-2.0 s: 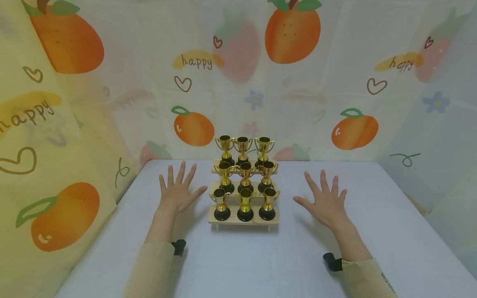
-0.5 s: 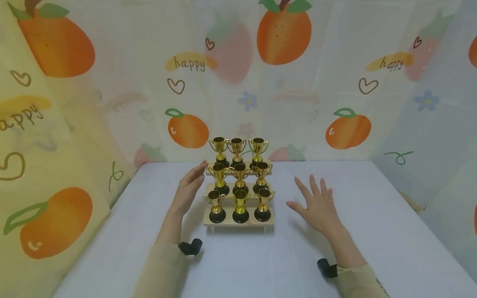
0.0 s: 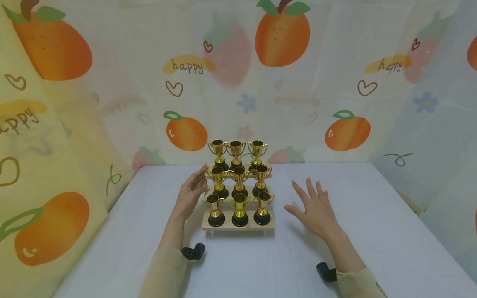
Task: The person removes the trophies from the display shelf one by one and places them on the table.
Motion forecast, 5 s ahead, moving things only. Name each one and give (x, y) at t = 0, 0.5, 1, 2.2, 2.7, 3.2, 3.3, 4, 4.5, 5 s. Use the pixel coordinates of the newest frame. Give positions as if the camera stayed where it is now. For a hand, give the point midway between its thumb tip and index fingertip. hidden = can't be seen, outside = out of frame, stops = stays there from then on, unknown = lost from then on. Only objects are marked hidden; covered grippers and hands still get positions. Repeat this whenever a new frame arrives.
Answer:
small gold trophy with black base: (262, 209) (262, 209) (262, 209) (263, 209) (263, 208) (263, 208) (263, 209) (278, 208) (287, 198) (288, 180)
right hand: (284, 194) (282, 194) (284, 189) (258, 201) (257, 201) (257, 201) (258, 202) (273, 200) (282, 191) (283, 173)

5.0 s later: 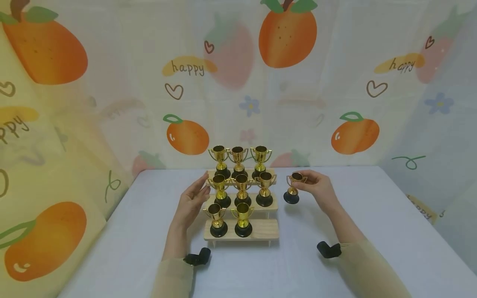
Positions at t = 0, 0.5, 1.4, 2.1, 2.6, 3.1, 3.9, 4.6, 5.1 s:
right hand: (288, 179) (287, 172) (284, 172) (284, 175) (289, 173) (307, 164) (282, 181) (245, 205) (237, 209)

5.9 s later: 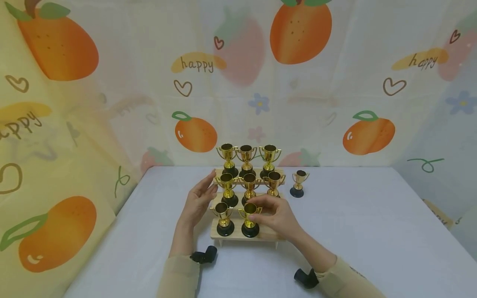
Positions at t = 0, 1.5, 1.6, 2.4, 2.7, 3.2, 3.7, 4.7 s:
small yellow-gold trophy with black base: (250, 220) (268, 219) (272, 217) (291, 212) (300, 204) (312, 196) (317, 189) (317, 185)
right hand: (244, 210) (264, 206) (268, 204) (289, 199) (299, 193) (311, 184) (316, 176) (315, 173)

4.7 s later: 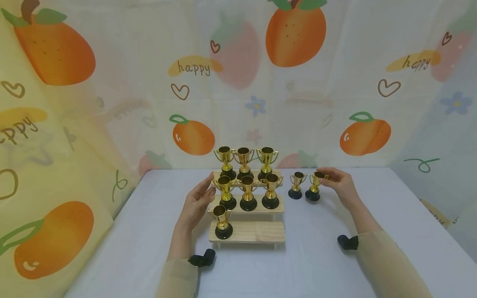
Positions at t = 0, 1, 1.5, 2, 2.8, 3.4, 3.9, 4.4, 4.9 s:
right hand: (313, 174) (312, 174) (310, 175) (310, 176) (312, 172) (319, 165) (311, 165) (290, 175) (257, 199)

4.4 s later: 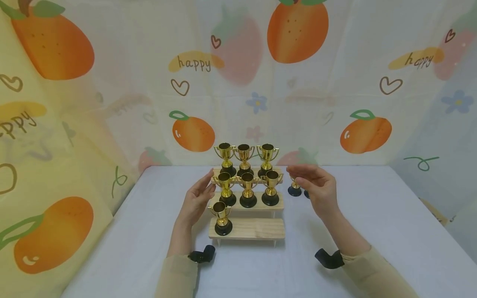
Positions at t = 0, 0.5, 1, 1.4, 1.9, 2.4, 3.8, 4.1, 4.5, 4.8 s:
small gold trophy with black base: (222, 219) (222, 219) (222, 219) (222, 219) (221, 219) (221, 218) (227, 219) (235, 220) (247, 217) (257, 215)
right hand: (290, 172) (257, 195) (233, 206) (222, 208) (218, 207) (216, 208) (221, 210) (230, 210) (243, 208) (253, 206)

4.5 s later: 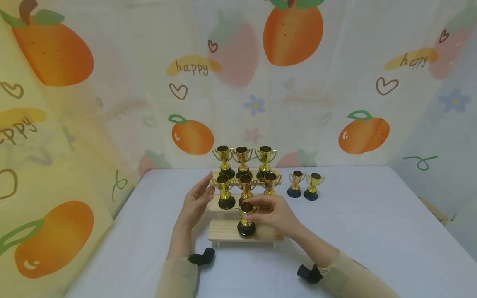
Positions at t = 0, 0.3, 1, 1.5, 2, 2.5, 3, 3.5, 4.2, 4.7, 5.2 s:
small gold trophy with black base: (247, 219) (257, 217) (282, 213) (305, 203) (326, 191) (333, 187) stops
right hand: (242, 210) (252, 208) (280, 202) (303, 194) (324, 180) (329, 177) (330, 178) (330, 179) (329, 180) (330, 179) (347, 162)

